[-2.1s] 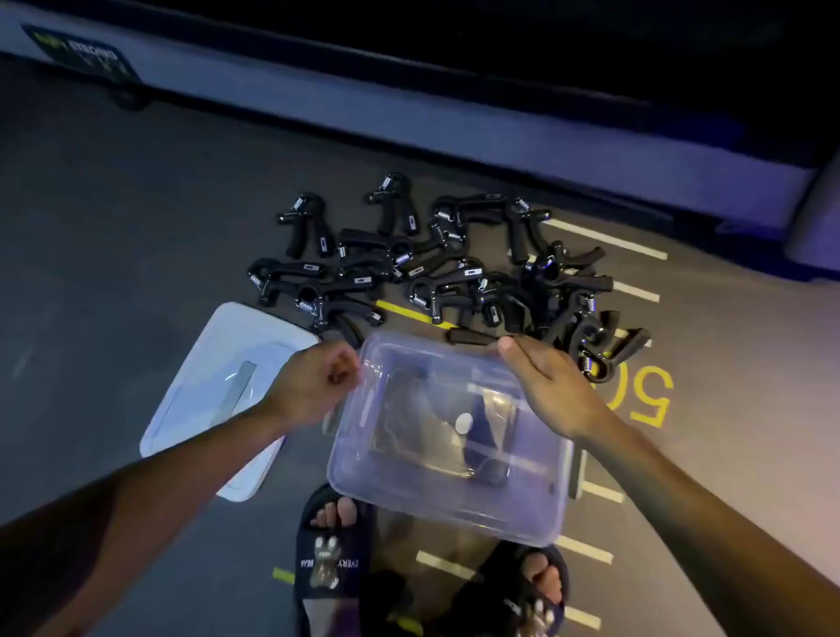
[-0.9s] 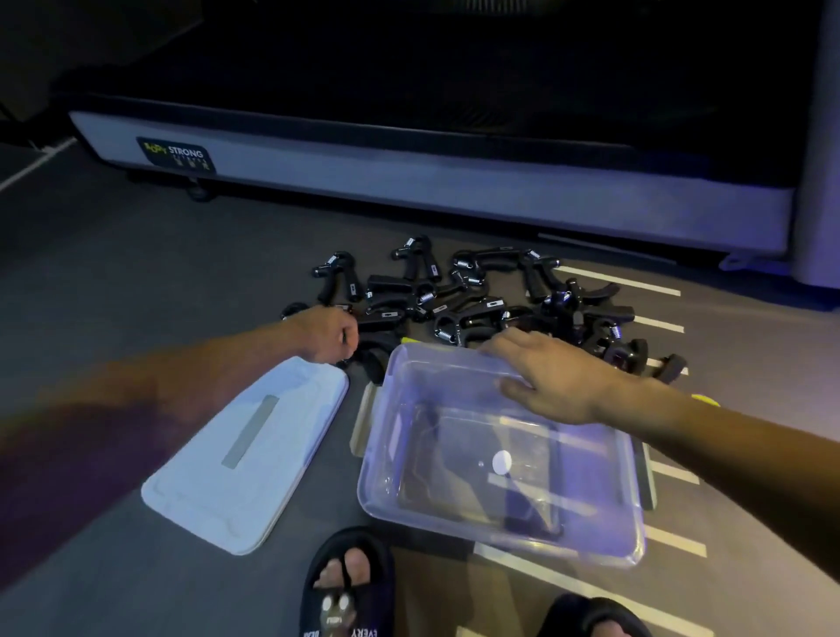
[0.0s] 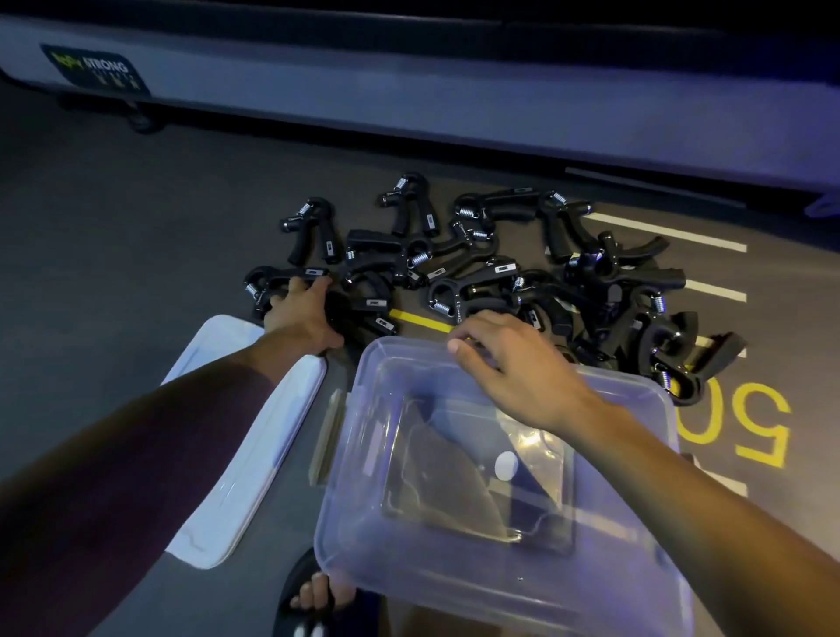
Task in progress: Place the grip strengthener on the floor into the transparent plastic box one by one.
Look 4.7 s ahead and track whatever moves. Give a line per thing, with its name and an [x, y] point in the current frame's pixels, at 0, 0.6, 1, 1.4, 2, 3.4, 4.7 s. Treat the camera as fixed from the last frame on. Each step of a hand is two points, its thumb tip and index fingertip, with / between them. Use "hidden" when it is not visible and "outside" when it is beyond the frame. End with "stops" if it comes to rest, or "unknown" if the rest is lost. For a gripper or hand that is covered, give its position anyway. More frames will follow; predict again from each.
black grip strengthener: [337, 309] [419, 336] [444, 419] [440, 477] [422, 475] stops
black grip strengthener: [545, 292] [545, 292] [545, 292] [545, 292] [545, 292] [545, 296] [461, 378]
left hand: [336, 344]/[331, 289] [387, 377]/[426, 364] [402, 390]/[413, 400] [420, 349]/[427, 343] [426, 343]/[429, 352] [425, 342]/[430, 348] [417, 377]/[410, 389]
right hand: [451, 343]/[452, 350] [486, 315]/[477, 275] [490, 368]/[494, 376] [461, 432]/[476, 440] [439, 474]/[436, 413] [542, 315]/[540, 293] [527, 328]/[516, 327]

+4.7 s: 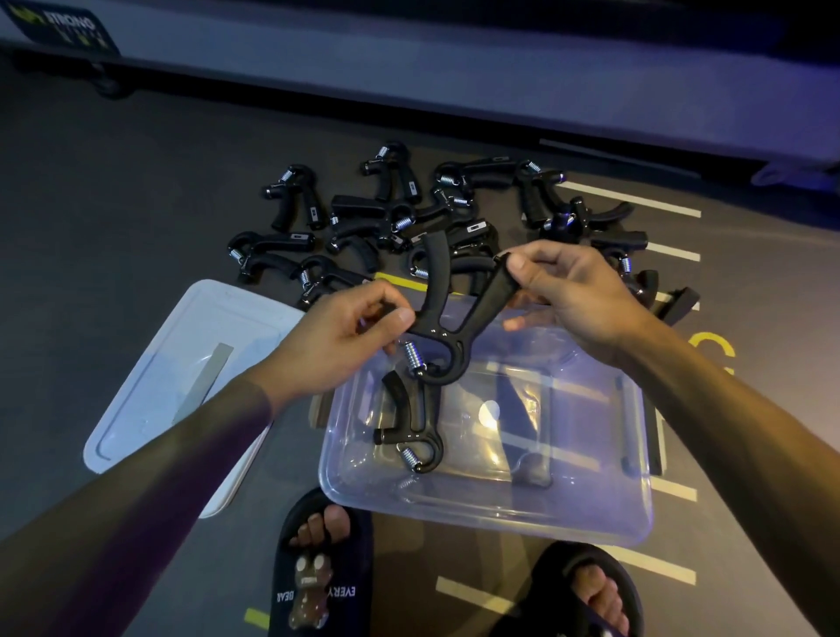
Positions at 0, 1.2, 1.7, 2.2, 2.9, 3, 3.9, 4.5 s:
black grip strengthener: [449, 315] [417, 420] stops
black grip strengthener: [559, 251] [559, 251] [559, 251] [559, 251] [566, 239] [567, 238] [536, 215] [445, 346]
left hand: [408, 313]/[402, 326] [422, 287]/[434, 288] [422, 287]/[433, 291] [423, 285]/[432, 291] [422, 287]/[433, 294] [422, 286]/[432, 294] [422, 280]/[433, 269] [423, 313]/[412, 337]
right hand: [509, 265]/[498, 269] [440, 394]/[440, 367] [432, 396]/[438, 366] [430, 399]/[439, 368] [536, 236]/[534, 231] [559, 256]/[574, 232] [600, 167]/[578, 191] [517, 267]/[486, 279]

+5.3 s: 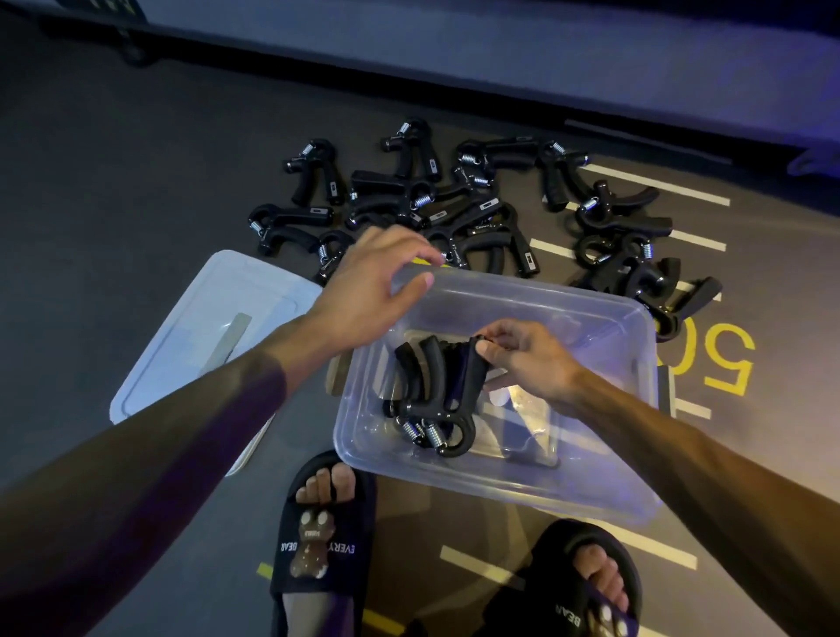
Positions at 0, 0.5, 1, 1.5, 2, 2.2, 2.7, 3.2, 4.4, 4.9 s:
black grip strengthener: [446, 398] [426, 394] stops
black grip strengthener: [466, 236] [466, 236] [466, 236] [466, 236] [466, 236] [466, 236] [461, 232] [459, 234] [468, 272] [429, 393]
left hand: [429, 274]/[440, 264] [435, 276]/[443, 266] [434, 275]/[442, 265] [436, 275]/[444, 265] [436, 275]/[444, 263] [435, 275]/[442, 264] [434, 273]/[442, 266] [434, 273]/[444, 264] [447, 269]/[439, 288] [446, 269]/[455, 263]
right hand: [481, 347]/[475, 346] [456, 349]/[452, 348] [446, 358]/[442, 345] [443, 364]/[444, 339] [459, 315]/[462, 320] [501, 218]/[496, 236] [493, 257]/[484, 243] [485, 251]/[471, 246] [533, 223]/[523, 222] [458, 334]/[456, 338]

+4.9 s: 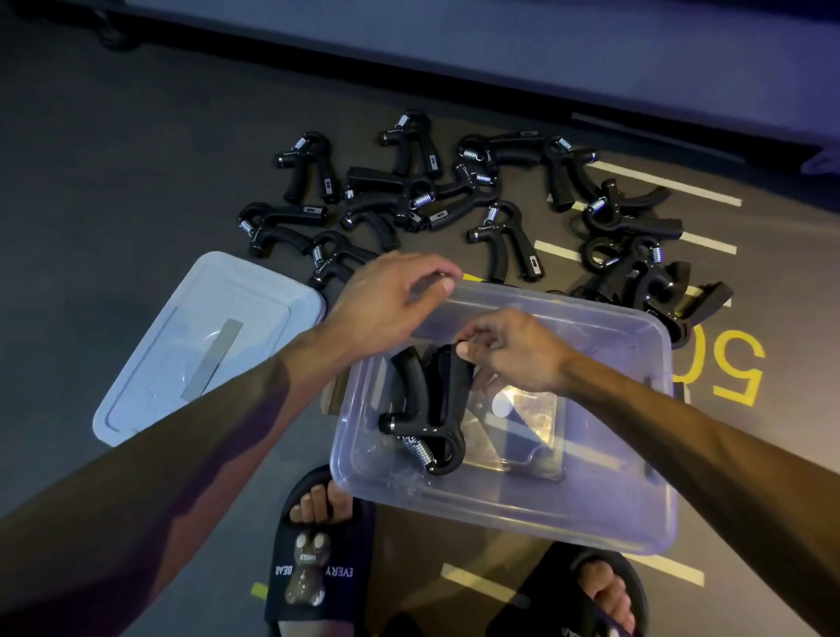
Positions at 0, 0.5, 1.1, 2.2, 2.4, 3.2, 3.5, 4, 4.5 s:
black grip strengthener: [337, 257] [337, 257] [337, 257] [337, 257] [358, 253] [404, 196] [442, 257] [431, 411] [421, 408]
left hand: [450, 281]/[459, 273] [446, 278]/[452, 277] [446, 279]/[452, 279] [363, 241]/[374, 251] [342, 293]/[362, 268] [386, 196]/[400, 174] [420, 232]/[441, 209] [431, 283]/[445, 260] [424, 282]/[447, 267]
right hand: [461, 347]/[459, 351] [448, 349]/[451, 343] [440, 360]/[460, 348] [471, 211]/[473, 223] [465, 226]/[466, 233] [482, 193]/[478, 179] [506, 179]/[505, 154] [469, 354]/[476, 354] [443, 352]/[449, 350]

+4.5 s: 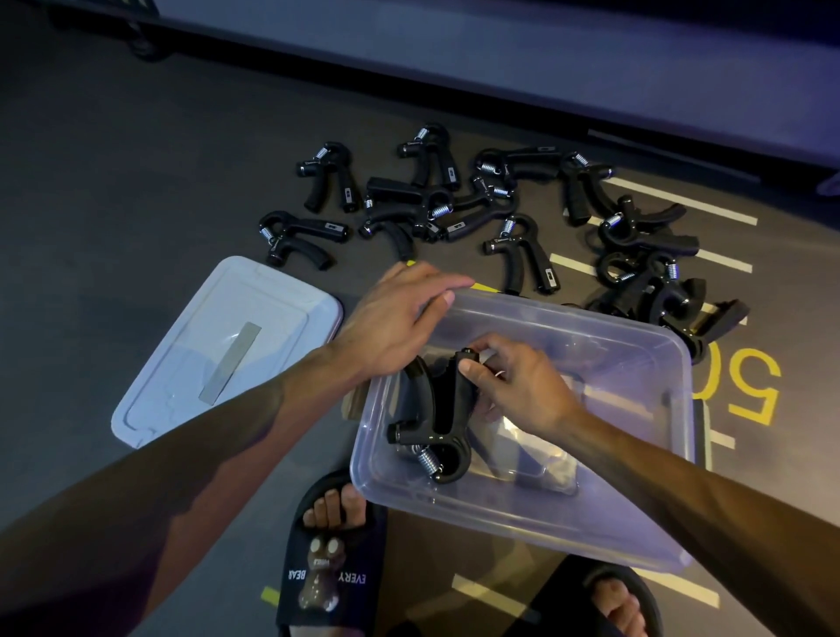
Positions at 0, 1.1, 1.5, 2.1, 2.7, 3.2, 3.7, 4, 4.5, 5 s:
black grip strengthener: [297, 238] [297, 238] [297, 238] [297, 238] [303, 226] [362, 184] [449, 360] [449, 429] [436, 419] [436, 419]
left hand: [445, 292]/[468, 278] [448, 293]/[465, 280] [404, 257]/[416, 273] [309, 282]/[330, 279] [318, 251]/[334, 238] [326, 171]/[339, 119] [431, 298]/[450, 257] [432, 290]/[444, 255] [428, 294]/[448, 281] [428, 293]/[450, 281]
right hand: [461, 362]/[467, 360] [452, 377]/[469, 347] [483, 272]/[488, 299] [471, 243]/[467, 262] [472, 242]/[467, 263] [477, 240]/[472, 235] [496, 279]/[503, 269] [471, 364]/[483, 354] [443, 383]/[456, 344] [439, 400]/[454, 331]

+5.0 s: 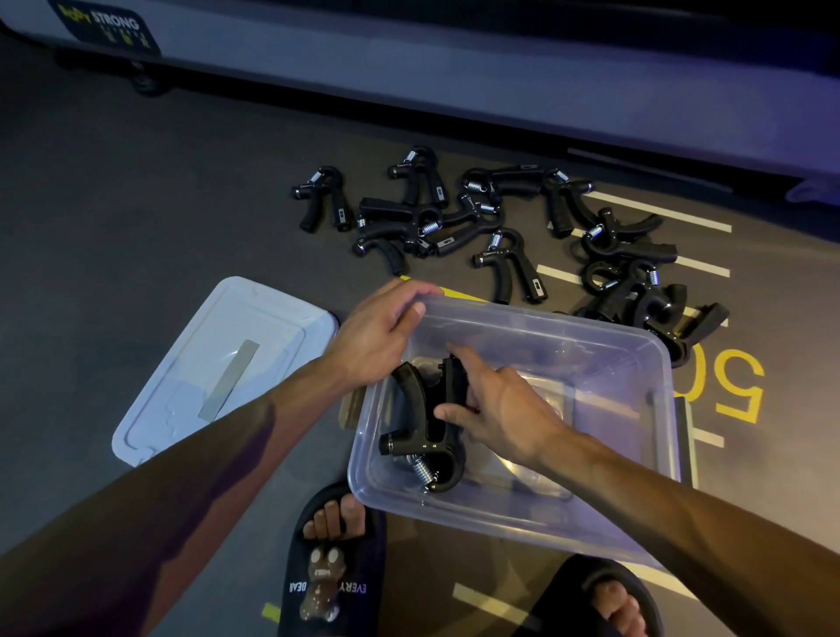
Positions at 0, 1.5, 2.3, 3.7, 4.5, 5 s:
black grip strengthener: [396, 217] [398, 216] [493, 288] [428, 428] stops
left hand: [419, 303]/[439, 292] [379, 247]/[394, 236] [497, 248]/[515, 216] [446, 307]/[454, 297] [446, 310]/[451, 298] [417, 266]/[432, 289]
right hand: [432, 406]/[445, 340] [477, 267]/[475, 273] [524, 246]/[507, 248] [447, 377]/[449, 362] [431, 411]/[449, 339] [458, 330]/[465, 294]

